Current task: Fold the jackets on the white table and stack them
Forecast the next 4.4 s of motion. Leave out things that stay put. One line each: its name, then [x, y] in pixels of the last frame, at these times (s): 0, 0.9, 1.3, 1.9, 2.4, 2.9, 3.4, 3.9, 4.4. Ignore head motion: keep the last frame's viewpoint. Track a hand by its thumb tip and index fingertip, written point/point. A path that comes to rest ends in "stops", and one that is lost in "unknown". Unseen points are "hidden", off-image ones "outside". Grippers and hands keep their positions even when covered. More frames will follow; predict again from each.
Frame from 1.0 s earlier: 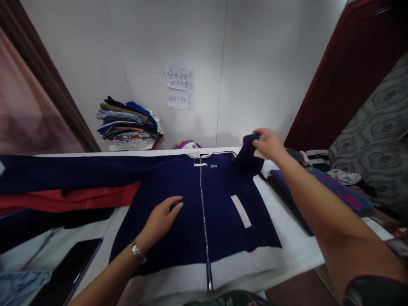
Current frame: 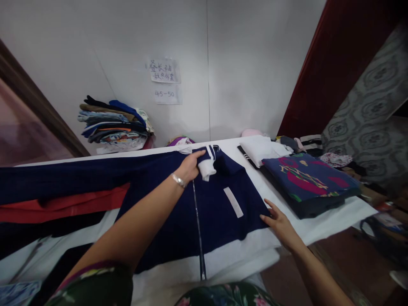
navy zip jacket with white trim: [190, 214] [180, 209] [179, 210] [175, 207] [177, 207] [175, 201] [176, 208] [179, 213] [182, 212]
left hand: [207, 151]/[207, 151] [158, 131]/[161, 131] [158, 171]/[155, 169] [201, 193]/[195, 184] [194, 196]/[190, 184] [222, 232]/[224, 209] [220, 263]/[229, 237] [158, 172]/[149, 169] [146, 167]/[144, 167]
right hand: [260, 212]/[261, 197] [195, 240]/[189, 226] [207, 241]/[200, 229] [234, 240]/[232, 222] [234, 245]/[227, 239] [199, 183]/[202, 172] [200, 179]/[206, 172] stops

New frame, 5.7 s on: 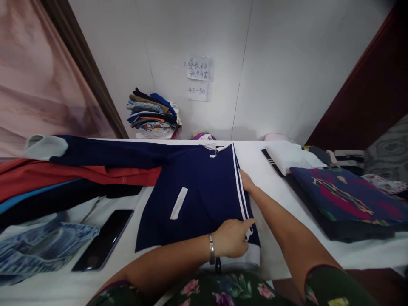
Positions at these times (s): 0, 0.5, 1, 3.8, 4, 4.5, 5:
navy zip jacket with white trim: [200, 197] [200, 196] [199, 197] hidden hidden [219, 185] [221, 192]
left hand: [245, 243]/[254, 224] [234, 238]/[239, 239] [243, 274]/[247, 246] unknown

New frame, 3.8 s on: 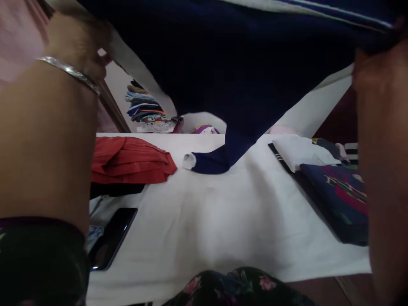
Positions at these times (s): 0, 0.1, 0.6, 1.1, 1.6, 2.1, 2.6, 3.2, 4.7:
navy zip jacket with white trim: hidden hidden [224, 184] [226, 189] [221, 192] [215, 194] [214, 193] stops

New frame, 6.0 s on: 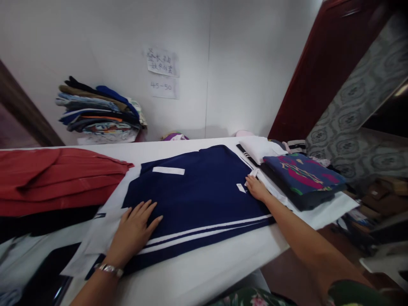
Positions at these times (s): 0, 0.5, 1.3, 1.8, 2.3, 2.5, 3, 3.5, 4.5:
navy zip jacket with white trim: [194, 198] [204, 199] [203, 203] [203, 200] [202, 199] [203, 200] [202, 201] [203, 200] [206, 198]
left hand: [156, 219]/[159, 208] [159, 215]/[157, 205] [148, 173]/[144, 167] [143, 164]/[141, 162] [171, 182]/[163, 175] [170, 181]/[163, 173] [169, 182]/[163, 174] [170, 182]/[164, 174] [171, 181]/[161, 172]
right hand: [249, 184]/[245, 178] [247, 187]/[243, 184] [246, 191]/[242, 184] [246, 191]/[243, 184] [244, 186]/[241, 181] [237, 162]/[235, 160] [210, 146]/[210, 147] [215, 152]/[216, 151] [220, 123]/[221, 125]

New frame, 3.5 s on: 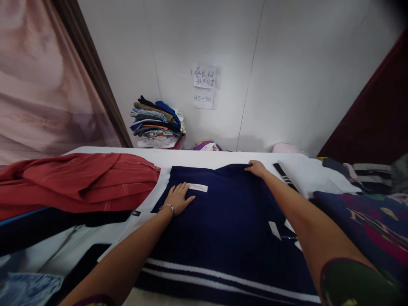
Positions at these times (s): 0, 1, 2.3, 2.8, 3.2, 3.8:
navy zip jacket with white trim: [224, 226] [228, 226] [226, 221] [229, 219] [229, 222] [223, 221]
left hand: [194, 196]/[190, 186] [194, 196]/[187, 183] [181, 228]/[179, 212] [143, 238]/[141, 226] [142, 231]/[136, 233] [177, 224]/[176, 209]
right hand: [246, 170]/[247, 169] [255, 140]/[257, 141] [251, 267]/[243, 244] [269, 282]/[258, 257] [273, 280]/[265, 253] [263, 261]/[258, 237]

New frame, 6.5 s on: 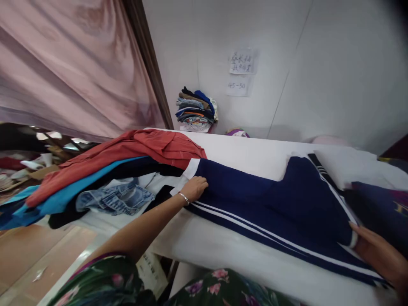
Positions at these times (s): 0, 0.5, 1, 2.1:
navy zip jacket with white trim: [258, 207] [260, 207] [253, 200] [252, 208]
left hand: [203, 186]/[206, 190] [195, 186]/[202, 185] [217, 179]/[220, 182] [272, 199]/[275, 204]

